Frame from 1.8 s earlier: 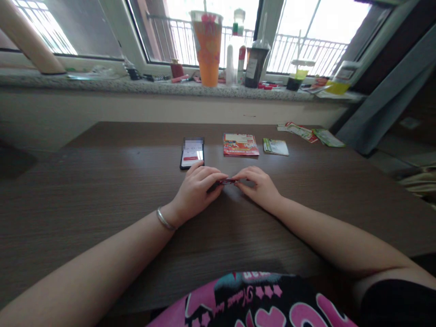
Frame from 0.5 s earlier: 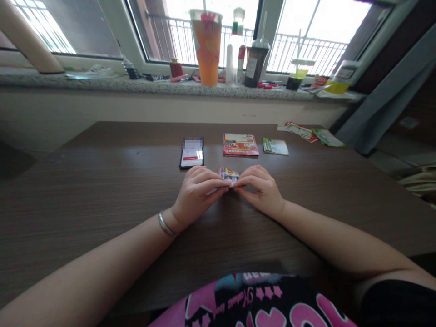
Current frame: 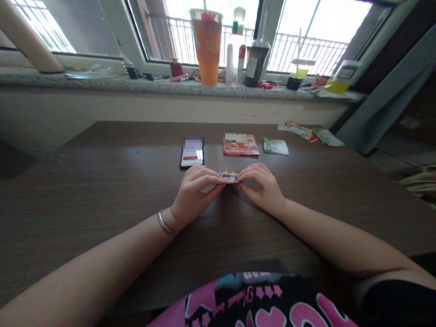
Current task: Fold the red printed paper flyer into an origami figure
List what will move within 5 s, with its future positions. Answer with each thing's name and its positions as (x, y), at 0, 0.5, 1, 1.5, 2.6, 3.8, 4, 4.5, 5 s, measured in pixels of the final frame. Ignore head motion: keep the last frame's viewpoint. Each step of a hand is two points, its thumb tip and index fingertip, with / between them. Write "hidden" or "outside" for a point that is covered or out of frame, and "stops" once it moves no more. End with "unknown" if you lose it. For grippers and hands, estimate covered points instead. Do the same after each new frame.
left hand: (224, 185)/(225, 184) (221, 184)/(221, 186) (226, 187)/(228, 187) (228, 190)/(228, 191) (226, 190)/(224, 194) (213, 176)/(215, 175) (209, 177)/(212, 176) (215, 184)/(221, 183) (217, 187)/(219, 184)
right hand: (239, 184)/(238, 183) (240, 184)/(239, 186) (237, 186)/(236, 188) (235, 190)/(232, 192) (238, 182)/(237, 185) (241, 181)/(240, 184) (239, 182)/(238, 184) (239, 182)/(235, 171) (238, 184)/(236, 186)

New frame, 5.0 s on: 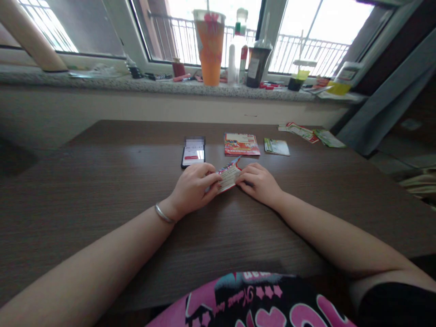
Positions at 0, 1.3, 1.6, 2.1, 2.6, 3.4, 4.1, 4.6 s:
left hand: (218, 185)/(221, 182) (219, 193)/(228, 189) (222, 197)/(234, 194) (224, 210)/(239, 204) (225, 211)/(241, 204) (227, 218)/(240, 200) (229, 215)/(238, 192) (228, 201)/(225, 179)
right hand: (239, 183)/(237, 184) (241, 184)/(239, 184) (240, 182)/(238, 183) (243, 177)/(240, 171) (243, 176)/(244, 175) (246, 173)/(245, 176) (247, 176)/(247, 174) (248, 172)/(249, 168)

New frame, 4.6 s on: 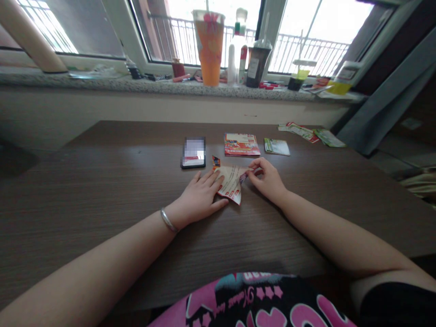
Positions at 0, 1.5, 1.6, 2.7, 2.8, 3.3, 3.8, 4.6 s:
left hand: (228, 201)/(226, 179) (225, 186)/(227, 168) (225, 186)/(227, 173) (230, 192)/(224, 187) (229, 191)/(223, 189) (227, 184)/(222, 185) (229, 189)/(234, 184) (229, 184)/(228, 178)
right hand: (248, 172)/(249, 168) (239, 188)/(236, 179) (237, 190)/(236, 180) (238, 188)/(231, 184) (237, 188)/(230, 185) (239, 186)/(236, 183) (240, 184)/(240, 183) (241, 183)/(240, 181)

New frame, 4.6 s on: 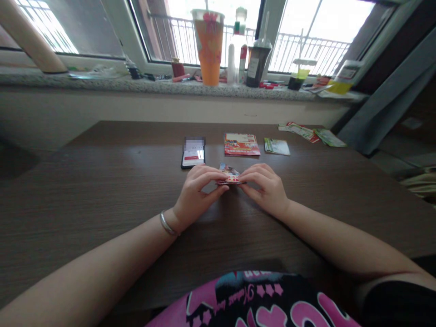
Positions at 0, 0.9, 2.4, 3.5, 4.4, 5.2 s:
left hand: (228, 187)/(228, 180) (227, 185)/(227, 184) (226, 189)/(227, 192) stops
right hand: (240, 185)/(239, 183) (239, 186)/(238, 183) (237, 190)/(235, 190) (237, 190)/(235, 192) (244, 182)/(242, 183) (239, 187)/(237, 188)

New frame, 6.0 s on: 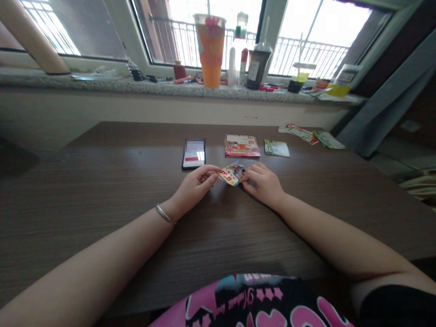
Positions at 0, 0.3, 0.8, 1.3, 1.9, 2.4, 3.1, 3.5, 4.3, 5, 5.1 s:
red printed paper flyer: (232, 174) (230, 174) (231, 171) (230, 175) (225, 175) (224, 172) (223, 181) (223, 183) (225, 181) stops
left hand: (219, 177)/(221, 172) (216, 178)/(218, 175) (222, 187)/(228, 186) (222, 188)/(226, 182) (210, 172)/(211, 167) (211, 179)/(213, 176) (223, 203)/(234, 197) (226, 211)/(241, 206) (227, 216)/(244, 208) (228, 216)/(239, 196) (228, 216)/(239, 195)
right hand: (243, 180)/(244, 184) (241, 183)/(242, 184) (241, 181)/(237, 171) (240, 183)/(239, 183) (240, 187)/(238, 189) (241, 185)/(239, 187) (241, 181)/(240, 181) (241, 180)/(239, 174) (243, 177)/(243, 177) (245, 174)/(246, 176) (245, 175)/(246, 176)

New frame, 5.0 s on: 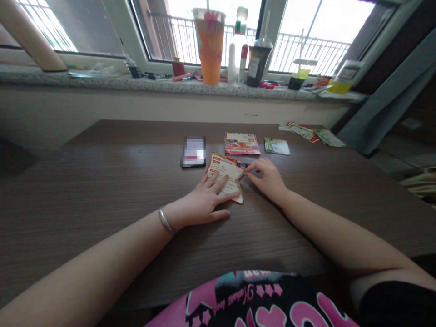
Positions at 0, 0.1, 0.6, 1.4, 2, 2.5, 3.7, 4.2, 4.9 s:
red printed paper flyer: (226, 177) (226, 177) (227, 178) (229, 180) (229, 176) (230, 185) (226, 176) (228, 177) (229, 169)
left hand: (229, 214)/(239, 194) (229, 214)/(239, 193) (229, 215)/(240, 192) (230, 213)/(242, 197) (229, 201)/(231, 180) (229, 203)/(229, 165) (227, 186)/(224, 173) (225, 182)/(225, 178) (221, 185)/(225, 164)
right hand: (245, 173)/(246, 175) (245, 173)/(247, 174) (243, 176)/(246, 172) (245, 172)/(248, 168) (242, 174)/(249, 173) (239, 181)/(242, 180) (240, 181)/(239, 180) (242, 180)/(242, 183) (242, 176)/(244, 161)

